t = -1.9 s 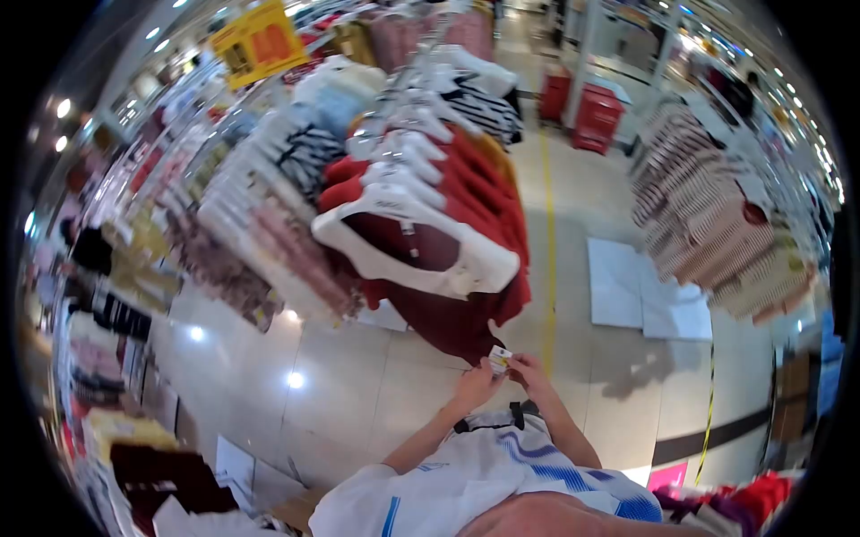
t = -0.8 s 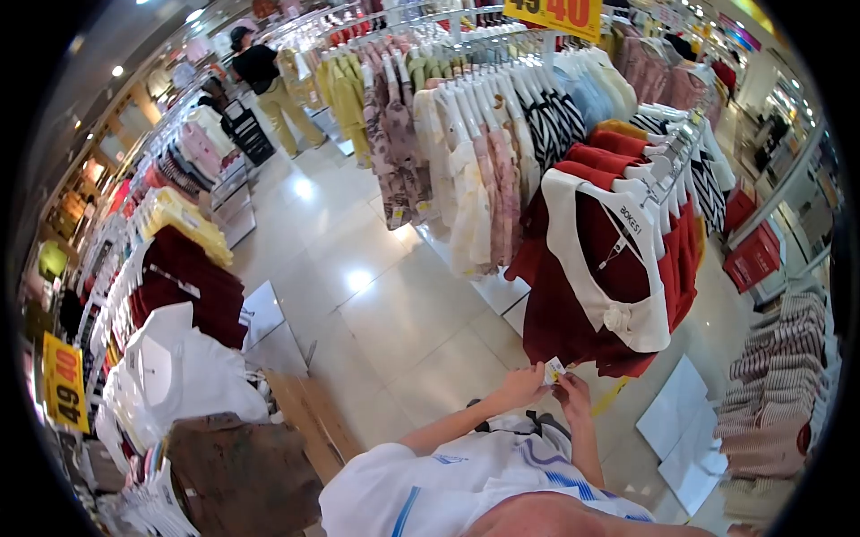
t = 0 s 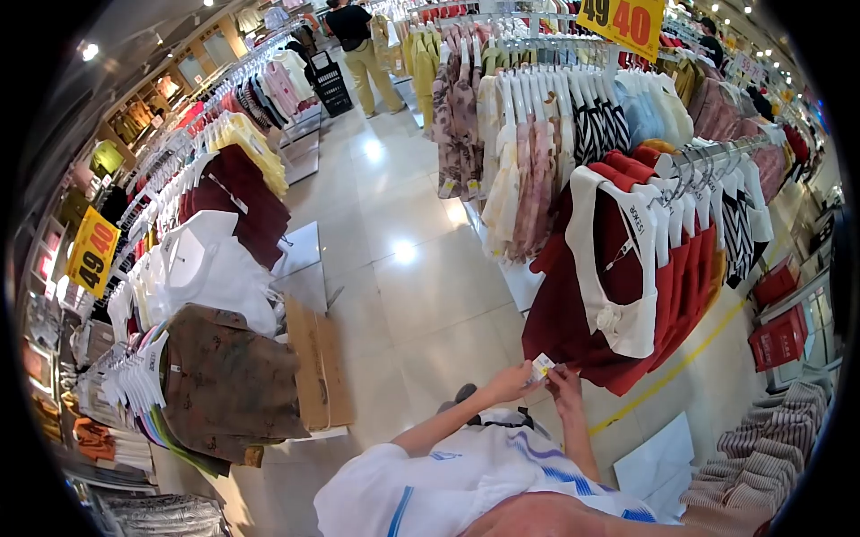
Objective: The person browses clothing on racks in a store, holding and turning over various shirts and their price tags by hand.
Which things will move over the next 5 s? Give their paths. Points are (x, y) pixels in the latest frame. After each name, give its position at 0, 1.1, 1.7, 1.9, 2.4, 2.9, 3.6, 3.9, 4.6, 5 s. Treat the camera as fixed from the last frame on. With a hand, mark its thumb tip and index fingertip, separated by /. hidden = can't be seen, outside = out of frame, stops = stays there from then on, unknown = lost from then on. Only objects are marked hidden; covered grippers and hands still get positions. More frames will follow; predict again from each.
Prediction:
maroon top with white collar on hanger: (598, 289) (594, 303) (597, 304) (603, 307) (610, 304) (594, 288) (595, 285) (597, 286) (612, 298) (614, 294)
left hand: (539, 385)/(528, 368) (539, 391)/(531, 375) (538, 392)/(528, 377) (540, 395)/(530, 382) (533, 402)/(528, 385) (516, 402)/(518, 380) (509, 402)/(503, 387) (517, 402)/(510, 388) (531, 402)/(524, 388) (528, 404)/(520, 392)
right hand: (552, 370)/(554, 370) (551, 379)/(550, 378) (549, 381)/(547, 383) (551, 385)/(549, 389) (558, 400)/(555, 403) (624, 390)/(635, 383) (639, 327)/(662, 306) (643, 321)/(661, 305) (655, 321)/(668, 307) (657, 323)/(671, 310)

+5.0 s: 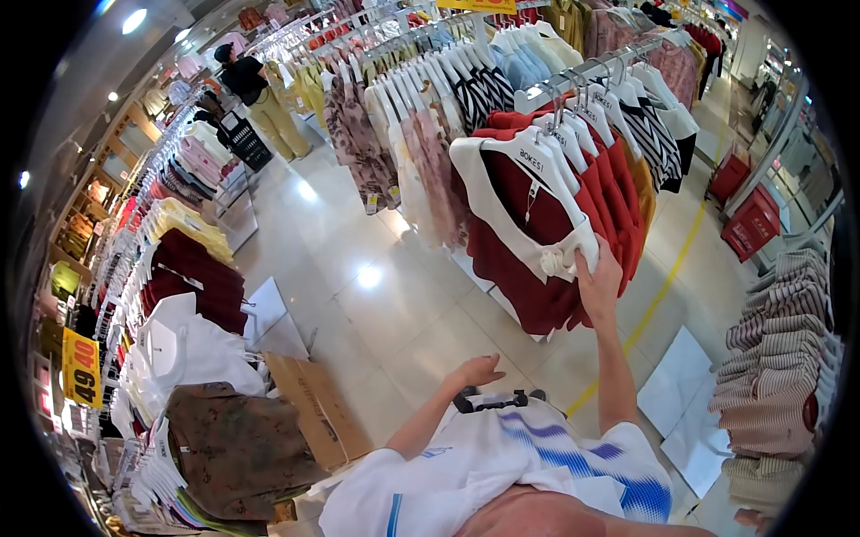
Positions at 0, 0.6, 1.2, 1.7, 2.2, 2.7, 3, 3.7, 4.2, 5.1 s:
maroon top with white collar on hanger: (519, 239) (501, 231) (518, 228) (564, 266) (556, 259) (557, 255) (557, 255) hidden hidden hidden
left hand: (504, 373)/(493, 364) (490, 375)/(482, 364) (507, 357)/(504, 346) (575, 308)/(572, 309) (563, 299)/(565, 309) (561, 304)/(557, 307) (601, 293)/(598, 298) (646, 235)/(645, 241) (666, 193)/(667, 199) (580, 101)/(577, 110)
right hand: (582, 250)/(593, 233) (575, 249)/(590, 235) (587, 300)/(593, 304) (570, 338)/(577, 335) (641, 351)/(642, 349) (687, 275)/(686, 272) (701, 188)/(707, 175) (678, 169)/(672, 166) (685, 125)/(681, 125) (614, 75)/(611, 77)

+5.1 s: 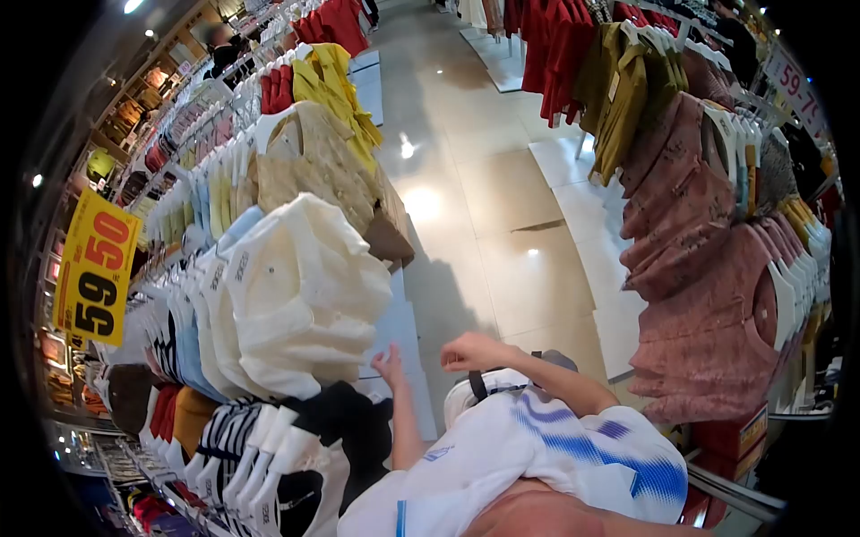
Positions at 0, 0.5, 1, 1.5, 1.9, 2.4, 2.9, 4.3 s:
beige floral blouse: (320, 168) (320, 168) (320, 168) (320, 168) (320, 168) (320, 168) (320, 168) (315, 145)
left hand: (394, 342)/(384, 348) (346, 320)/(336, 329) (399, 291)/(398, 297) (433, 200)/(433, 206) (439, 175)/(438, 179) (425, 143)/(425, 148) (426, 161)/(427, 166) (426, 194)/(428, 200)
right hand: (450, 368)/(449, 363) (459, 289)/(455, 287) (491, 172)/(491, 175) (492, 134)/(496, 140) (470, 111)/(472, 114) (435, 95)/(436, 98) (411, 90)/(416, 93) (352, 109)/(338, 113)

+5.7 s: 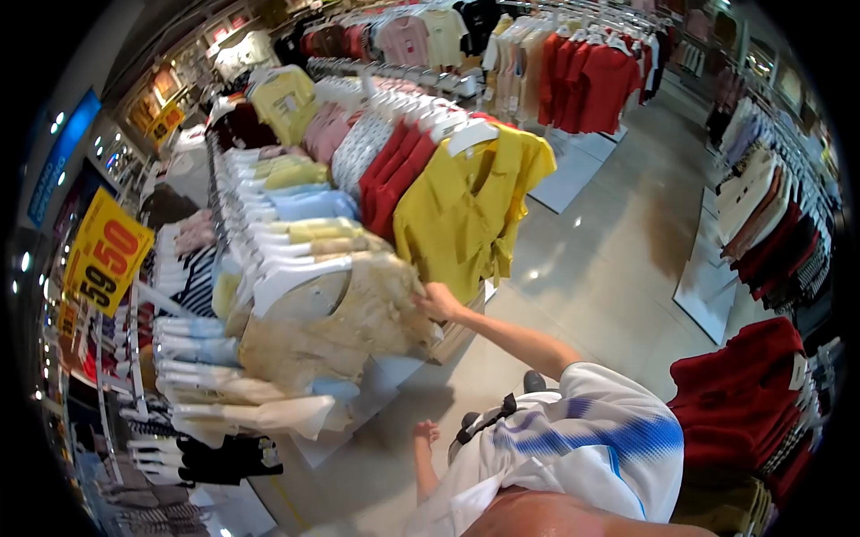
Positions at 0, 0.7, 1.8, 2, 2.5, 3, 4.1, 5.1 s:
beige floral blouse: (343, 320) (323, 348) (321, 329) (311, 340) stops
cream collared short-sleeve blouse: (262, 416) (262, 416) (262, 416) (262, 416) (261, 406) (262, 401) (274, 395) (264, 431)
left hand: (430, 417)/(429, 420) (416, 453)/(420, 455) (433, 487)/(437, 488) (435, 499)/(440, 500) (383, 521)/(388, 522) (360, 523)/(365, 524) (364, 518)/(369, 518) (346, 472)/(342, 467)
right hand: (413, 297)/(417, 296) (417, 301)/(420, 295) (419, 335)/(417, 329) (427, 368)/(425, 366) (323, 417)/(316, 404) (325, 422)/(321, 406) (349, 420)/(348, 404) (333, 453)/(333, 453)

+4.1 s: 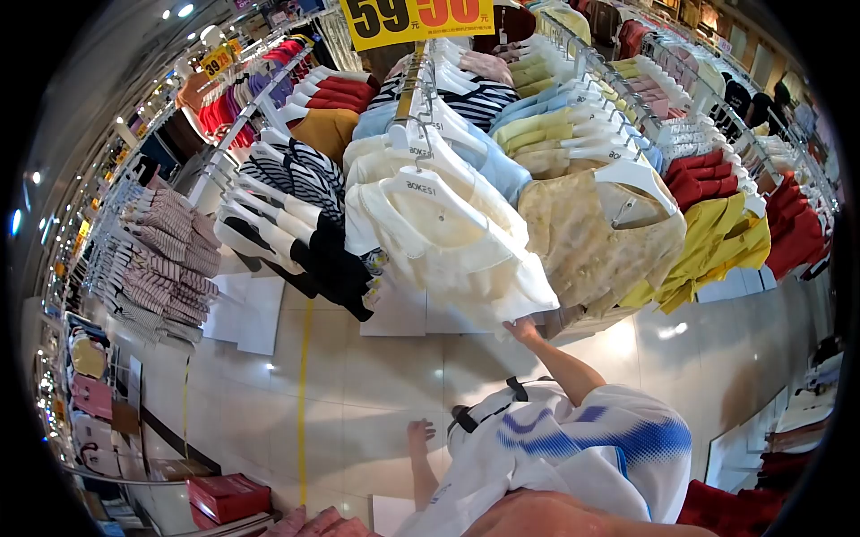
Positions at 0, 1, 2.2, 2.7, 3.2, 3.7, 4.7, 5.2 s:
cream collared short-sleeve blouse: (454, 248) (481, 272) (470, 257) (461, 260) (457, 257) (471, 242) (338, 242) (338, 242)
left hand: (425, 418)/(426, 422) (499, 367)/(493, 360) (495, 360)/(488, 356) (499, 360)/(490, 358) (492, 364)/(495, 365) (391, 404)/(393, 406) (240, 368)/(245, 371) (212, 315)/(216, 319)
right hand: (503, 322)/(509, 308) (507, 342)/(501, 342) (503, 348)/(498, 347) (498, 343)/(510, 353) (498, 340)/(504, 349) (493, 315)/(496, 319) (253, 289)/(255, 295) (254, 237)/(244, 252)

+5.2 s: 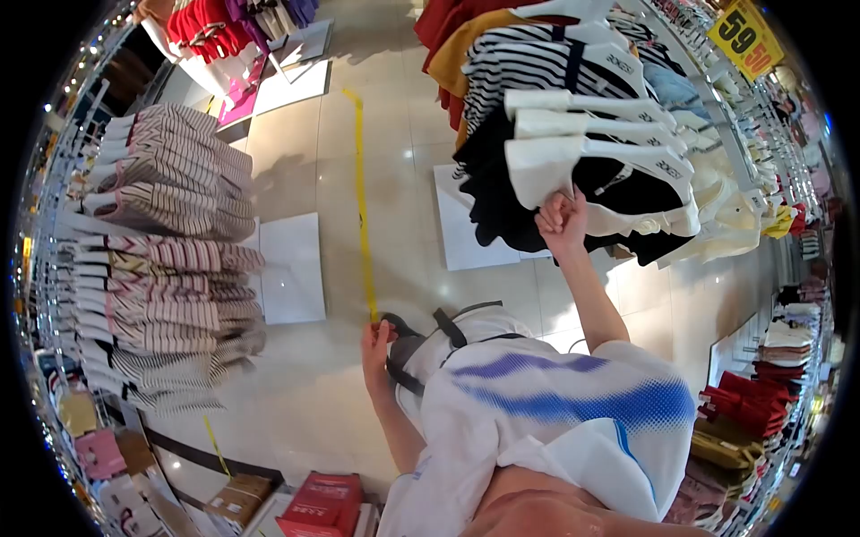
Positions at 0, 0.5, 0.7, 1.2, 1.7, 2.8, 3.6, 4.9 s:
maroon top with white collar on hanger: hidden hidden hidden outside outside (325, 90) (555, 229) (654, 296)
left hand: (384, 322)/(388, 324) (361, 219)/(363, 224) (351, 149)/(351, 154) outside outside (335, 5)/outside (590, 202)/(607, 183) (637, 259)/(629, 238)
right hand: (581, 185)/(563, 209) (557, 228)/(537, 225) (484, 263)/(481, 268) (448, 202)/(447, 207) (371, 204)/(371, 209) (420, 217)/(424, 219) (604, 288)/(640, 264) (701, 246)/(704, 233)

